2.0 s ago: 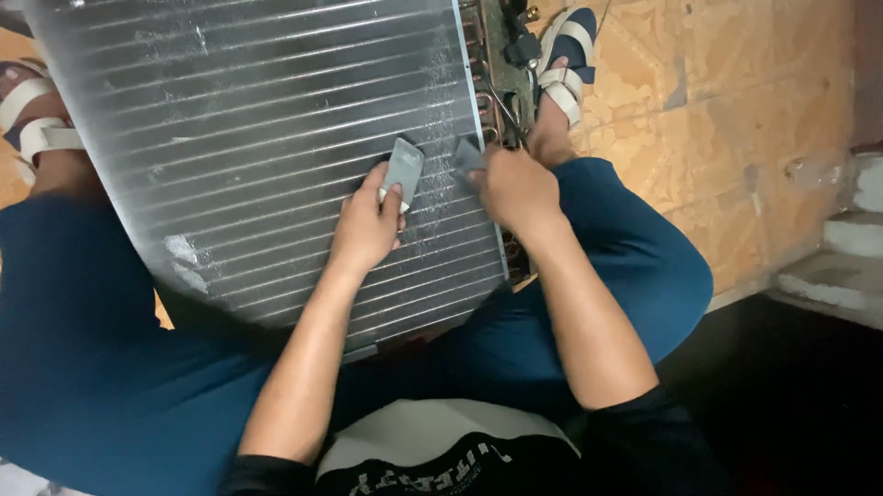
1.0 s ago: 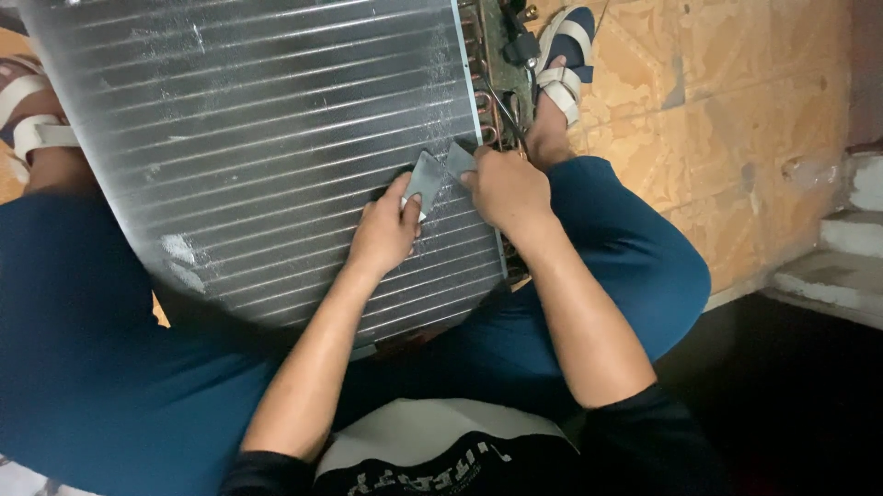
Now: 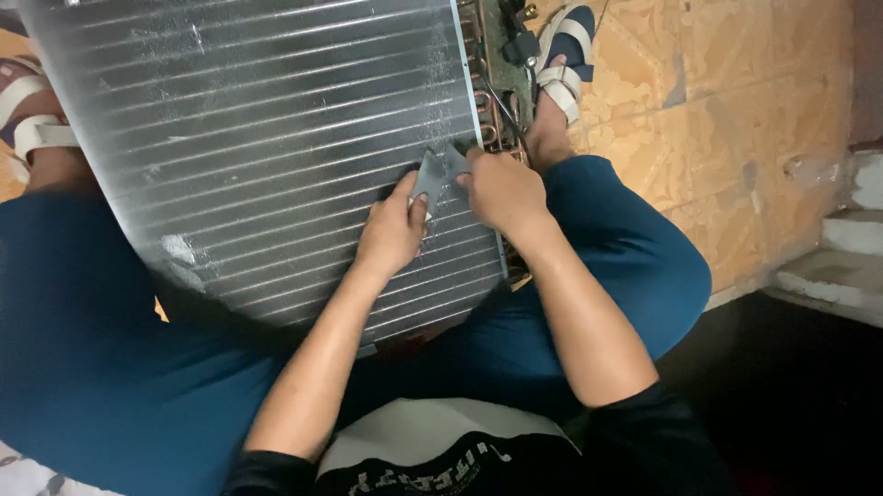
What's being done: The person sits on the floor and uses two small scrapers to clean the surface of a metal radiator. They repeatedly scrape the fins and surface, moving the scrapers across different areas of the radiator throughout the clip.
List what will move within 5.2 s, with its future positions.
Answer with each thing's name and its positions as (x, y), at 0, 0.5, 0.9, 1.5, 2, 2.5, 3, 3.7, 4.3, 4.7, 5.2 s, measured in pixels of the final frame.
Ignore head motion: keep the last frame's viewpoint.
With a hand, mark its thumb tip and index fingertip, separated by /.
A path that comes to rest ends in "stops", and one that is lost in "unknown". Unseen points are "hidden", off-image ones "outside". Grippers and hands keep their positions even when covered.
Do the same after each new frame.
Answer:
small grey metal scraper: (429, 185) (419, 176) (413, 173) (402, 174) (400, 177) (399, 172) (399, 175) (339, 273) (386, 171) (393, 172) (393, 174)
small grey metal scraper: (457, 165) (460, 157) (467, 156) (468, 166) (470, 163) (470, 167) (460, 177) (488, 170) (468, 159) (463, 145) (456, 146)
left hand: (430, 201)/(421, 178) (412, 192)/(407, 170) (405, 191)/(401, 171) (396, 187)/(391, 169) (404, 214)/(393, 171) (407, 216)/(385, 174) (406, 215)/(393, 181) (313, 304)/(331, 259) (382, 197)/(376, 165) (387, 177)/(383, 186) (389, 177)/(386, 188)
right hand: (466, 177)/(476, 174) (472, 169)/(480, 168) (475, 168)/(486, 163) (472, 188)/(483, 155) (478, 179)/(493, 158) (474, 187)/(492, 171) (476, 198)/(482, 172) (527, 185)/(489, 162) (474, 173)/(485, 158) (462, 158)/(473, 145) (457, 157)/(472, 141)

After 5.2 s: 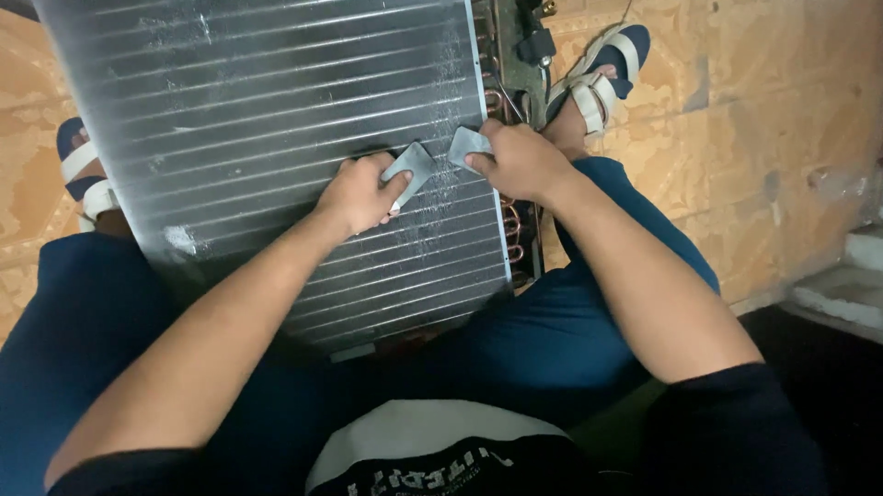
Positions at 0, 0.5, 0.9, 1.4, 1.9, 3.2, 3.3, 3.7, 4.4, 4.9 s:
small grey metal scraper: (470, 149) (467, 159) (464, 158) (456, 164) (458, 162) (454, 164) (454, 164) (450, 165) (450, 157) (464, 171)
right hand: (472, 160)/(487, 144) (469, 169)/(482, 156) (469, 168)/(480, 157) (462, 173)/(475, 163) (462, 172)/(477, 164) (462, 174)/(477, 165) (463, 173)/(474, 160) (459, 174)/(472, 161) (458, 172)/(469, 152) (473, 182)/(478, 162)

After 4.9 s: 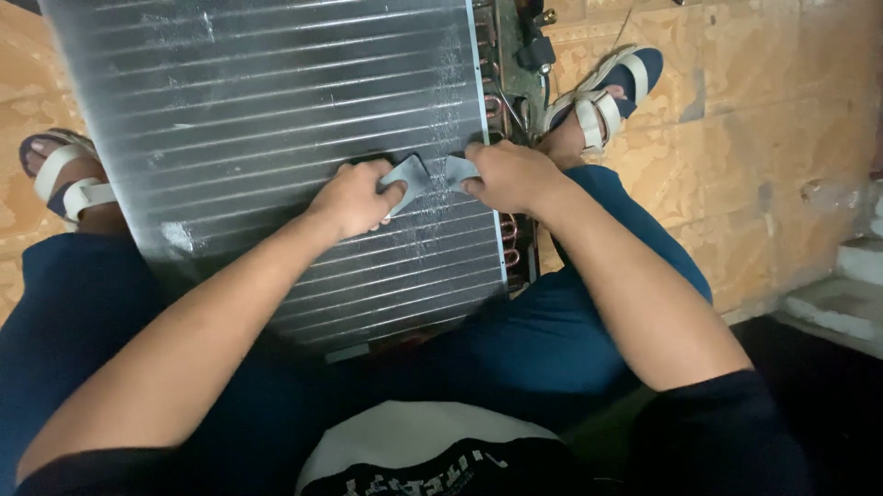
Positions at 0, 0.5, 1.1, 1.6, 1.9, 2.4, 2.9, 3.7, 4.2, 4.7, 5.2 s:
small grey metal scraper: (404, 186) (398, 185) (390, 182) (391, 181) (394, 170) (394, 190) (412, 192) (426, 187) (426, 186) (429, 184) (384, 225)
small grey metal scraper: (462, 174) (471, 171) (473, 171) (480, 178) (487, 154) (475, 166) (470, 170) (465, 171) (464, 172) (467, 174) (470, 158)
left hand: (399, 189)/(395, 198) (395, 190)/(389, 197) (398, 174)/(394, 186) (398, 177)/(395, 187) (404, 158)/(402, 155) (408, 190)/(405, 182) (419, 197)/(412, 194) (428, 195)/(422, 189) (427, 193)/(422, 191) (429, 193)/(418, 180) (472, 246)/(464, 268)
right hand: (471, 184)/(476, 165) (477, 182)/(486, 156) (483, 178)/(498, 184) (491, 188)/(496, 186) (492, 176)/(499, 153) (481, 176)/(486, 155) (475, 178)/(481, 161) (470, 179)/(481, 169) (469, 178)/(481, 170) (472, 181)/(483, 169) (475, 169)/(485, 160)

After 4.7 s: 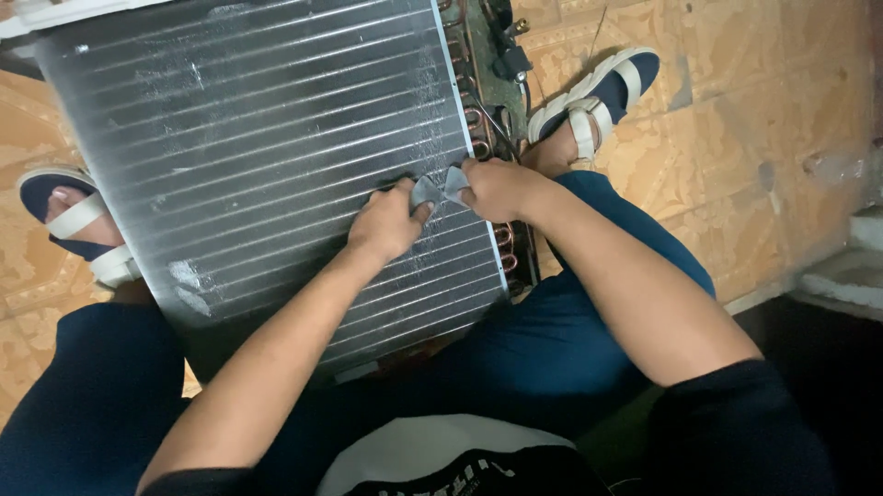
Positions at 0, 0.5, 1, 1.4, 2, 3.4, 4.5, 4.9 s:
small grey metal scraper: (422, 198) (381, 242) (336, 290) (296, 332) (359, 331) (352, 327) (384, 254) (412, 184)
small grey metal scraper: (458, 186) (460, 170) (464, 175) (462, 177) (442, 236) (417, 266) (495, 192) (484, 153)
left hand: (422, 208)/(411, 195) (463, 261)/(459, 282) (385, 406)/(360, 353) (359, 342)/(360, 321) (430, 342)/(421, 344) (403, 343)/(398, 337) (384, 284)/(368, 247) (424, 179)/(421, 169)
right hand: (463, 193)/(474, 179) (466, 181)/(476, 170) (469, 186)/(470, 163) (475, 190)/(479, 185) (442, 275)/(451, 279) (435, 275)/(432, 275) (516, 207)/(501, 193) (474, 159)/(502, 150)

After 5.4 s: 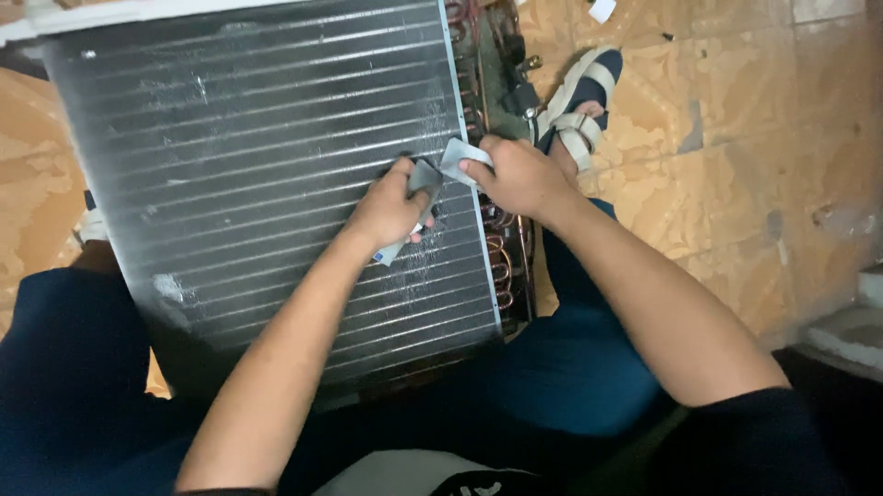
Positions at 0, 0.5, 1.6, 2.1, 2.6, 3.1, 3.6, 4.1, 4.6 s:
small grey metal scraper: (417, 196) (407, 162) (414, 156) (344, 196) (332, 198) (332, 198) (332, 198) (362, 223) (394, 251)
small grey metal scraper: (466, 163) (476, 122) (466, 129) (479, 132) (468, 148) (456, 130) (465, 126) (476, 151) (459, 242)
left hand: (426, 195)/(426, 183) (422, 155)/(413, 146) (423, 152)/(420, 143) (344, 202)/(331, 179) (331, 217)/(293, 170) (341, 226)/(296, 167) (351, 232)/(309, 170) (319, 204)/(318, 180) (357, 275)/(383, 242)
right hand: (466, 167)/(481, 170) (476, 135)/(495, 123) (471, 136)/(479, 136) (483, 137)/(491, 129) (468, 149)/(475, 119) (444, 170)/(461, 128) (464, 167)/(468, 113) (472, 195)/(486, 144) (476, 254)/(474, 238)

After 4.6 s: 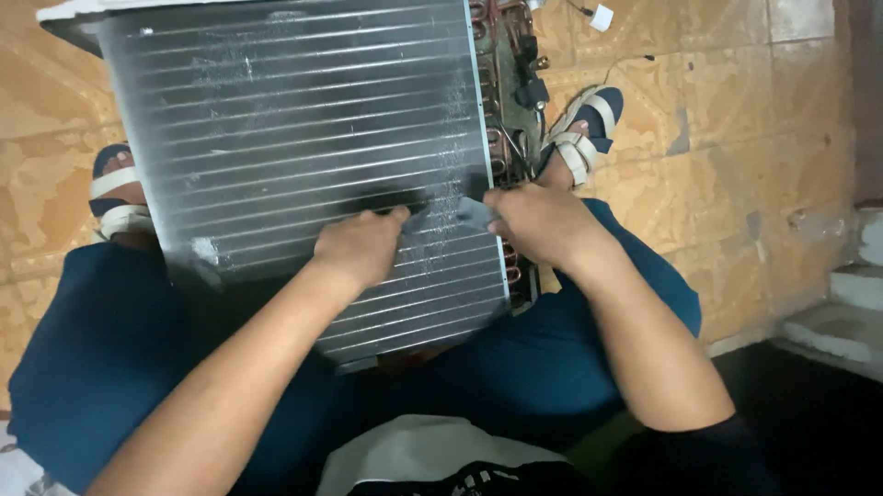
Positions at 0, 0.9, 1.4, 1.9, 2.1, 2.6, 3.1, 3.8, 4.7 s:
small grey metal scraper: (413, 225) (422, 222) (426, 228) (431, 229) (430, 230) (432, 222) (417, 199) (416, 208) (413, 207)
small grey metal scraper: (479, 215) (465, 211) (462, 214) (464, 215) (460, 213) (461, 208) (471, 182) (459, 197) (452, 194)
left hand: (377, 244)/(402, 216) (408, 236)/(407, 228) (414, 237)/(411, 229) (428, 255)/(423, 245) (427, 248)/(423, 244) (434, 240)/(433, 240) (408, 215)/(405, 206) (404, 223)/(401, 214) (405, 220)/(404, 213)
right hand: (495, 227)/(492, 212) (467, 217)/(476, 207) (464, 220)/(481, 218) (460, 227)/(470, 211) (459, 225)/(466, 214) (458, 211)/(463, 205) (459, 194)/(475, 186) (457, 205)/(469, 204) (448, 204)/(463, 201)

